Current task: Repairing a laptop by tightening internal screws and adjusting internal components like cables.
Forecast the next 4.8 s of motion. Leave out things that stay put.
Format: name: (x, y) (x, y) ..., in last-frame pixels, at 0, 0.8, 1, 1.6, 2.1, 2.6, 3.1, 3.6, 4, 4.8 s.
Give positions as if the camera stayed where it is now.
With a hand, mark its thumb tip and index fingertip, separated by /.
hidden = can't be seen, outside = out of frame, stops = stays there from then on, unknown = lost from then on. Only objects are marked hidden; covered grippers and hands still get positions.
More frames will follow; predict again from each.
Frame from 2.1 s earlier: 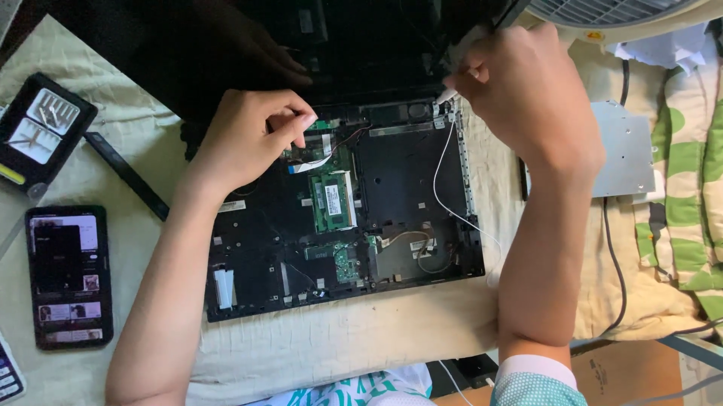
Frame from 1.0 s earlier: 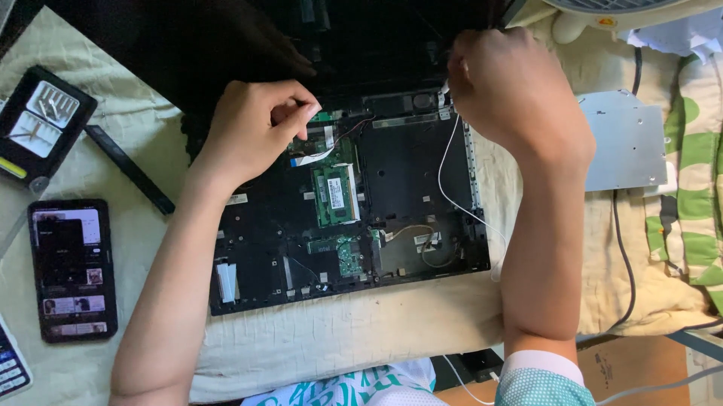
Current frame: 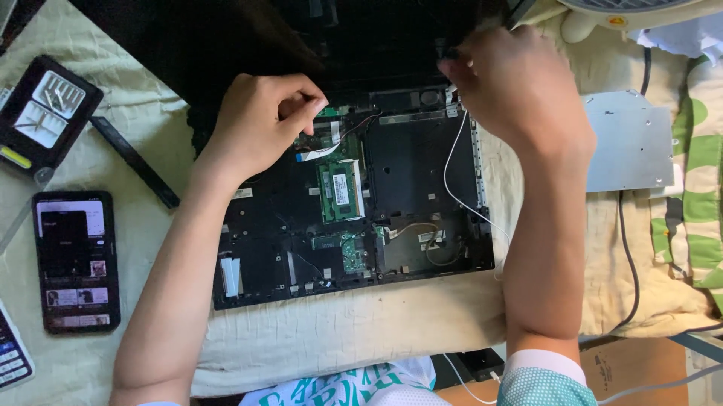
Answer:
rolled white tissue: (452, 88) (454, 87) (454, 86) (465, 76) (461, 64) (458, 67) (462, 67) (468, 71) stops
right hand: (453, 70)/(462, 65) (481, 83)/(456, 84) (478, 80)/(466, 76) (478, 54)/(501, 63) (496, 80)/(472, 85) (494, 54)/(498, 54) (483, 54)/(496, 59) (483, 48)/(505, 65) (490, 54)/(481, 58) (504, 61)/(491, 66)

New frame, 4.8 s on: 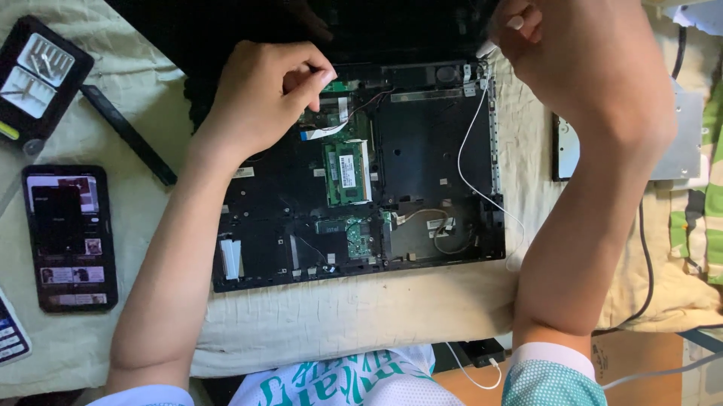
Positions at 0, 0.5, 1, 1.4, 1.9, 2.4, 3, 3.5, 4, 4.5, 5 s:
rolled white tissue: (488, 47) (476, 51) (484, 87) (489, 79) (494, 75) (500, 83) (497, 80) (502, 68) (500, 71) (493, 78) (493, 76)
right hand: (532, 33)/(518, 39) (497, 44)/(494, 40) (497, 79)/(505, 68) (513, 66)/(513, 59) (511, 66)/(521, 64) (516, 84)/(528, 84) (520, 74)/(533, 76) (537, 70)/(513, 62) (524, 71)/(514, 67) (515, 74)/(522, 73) (517, 60)/(534, 65)

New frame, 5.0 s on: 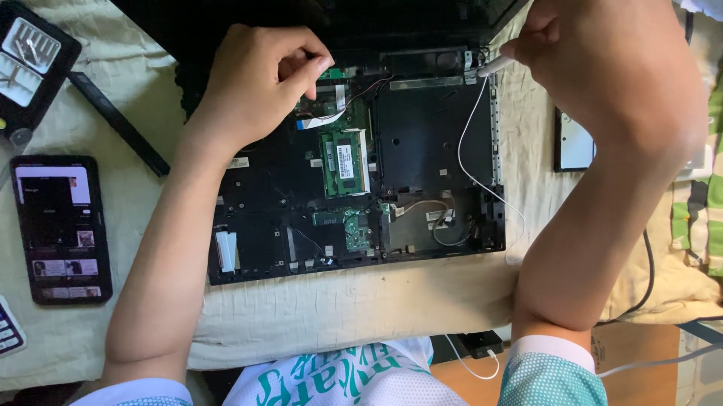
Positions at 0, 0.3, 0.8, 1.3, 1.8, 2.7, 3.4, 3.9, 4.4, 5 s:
rolled white tissue: (495, 64) (492, 66) (491, 67) (494, 64) (490, 66) (486, 64) (394, 93) (361, 110) hidden hidden
right hand: (519, 48)/(537, 52) (508, 57)/(535, 54) (509, 57)/(527, 58) (513, 44)/(537, 56) (510, 46)/(535, 52) (511, 51)/(491, 56) (414, 90)/(398, 91) (377, 113)/(392, 112) (339, 95)/(388, 92) (348, 108)/(379, 97)

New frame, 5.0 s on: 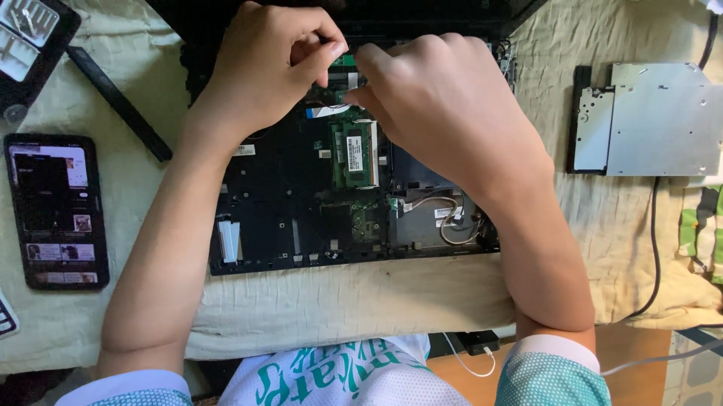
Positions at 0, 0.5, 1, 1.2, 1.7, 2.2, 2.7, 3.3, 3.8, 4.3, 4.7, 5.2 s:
left hand: (344, 45)/(337, 57) (343, 43)/(336, 58) (336, 45)/(335, 61) (334, 40)/(336, 56) (336, 44)/(335, 60) (327, 47)/(334, 61) (328, 55)/(328, 77) (342, 50)/(340, 74) (341, 56)/(344, 70) (331, 56)/(344, 69) (341, 50)/(340, 70) (324, 56)/(343, 64)
right hand: (360, 96)/(394, 85) (361, 95)/(397, 90) (358, 84)/(373, 69) (365, 96)/(378, 85) (382, 98)/(392, 112) (375, 101)/(366, 90) (358, 97)/(355, 84) (347, 93)/(375, 106) (331, 90)/(351, 89) (373, 99)/(357, 74) (357, 106)/(363, 85) (361, 101)/(345, 69)

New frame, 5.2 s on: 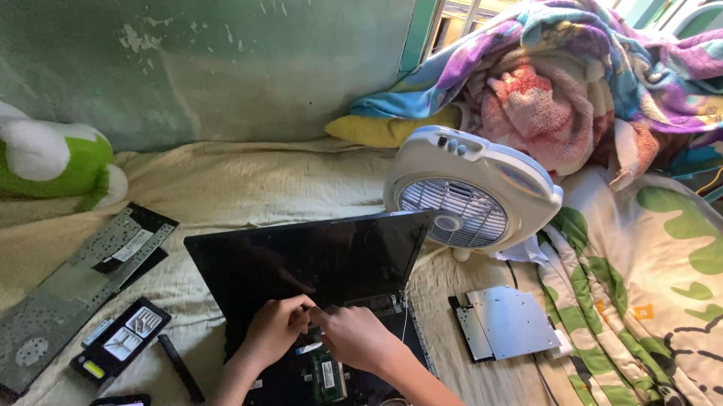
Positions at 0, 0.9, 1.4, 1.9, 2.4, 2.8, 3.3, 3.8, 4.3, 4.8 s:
right hand: (329, 335)/(318, 319) (330, 333)/(319, 323) (309, 334)/(312, 317) (315, 338)/(310, 324) (318, 337)/(319, 325) (320, 334)/(314, 322) (327, 327)/(326, 322) (332, 328)/(327, 318) (327, 329)/(335, 322) (329, 334)/(322, 321)

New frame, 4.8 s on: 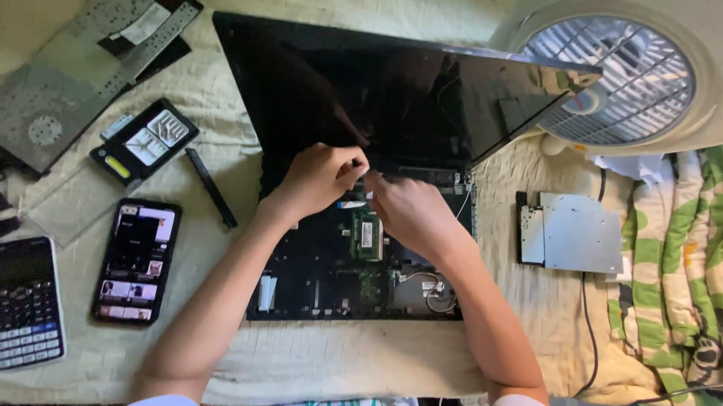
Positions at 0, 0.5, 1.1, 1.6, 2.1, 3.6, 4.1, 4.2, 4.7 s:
right hand: (377, 201)/(371, 184) (379, 203)/(375, 193) (379, 199)/(378, 187) (380, 198)/(379, 185) (378, 202)/(387, 195) (366, 198)/(381, 201) (374, 199)/(371, 198) (377, 199)/(371, 194) (381, 199)/(375, 184)

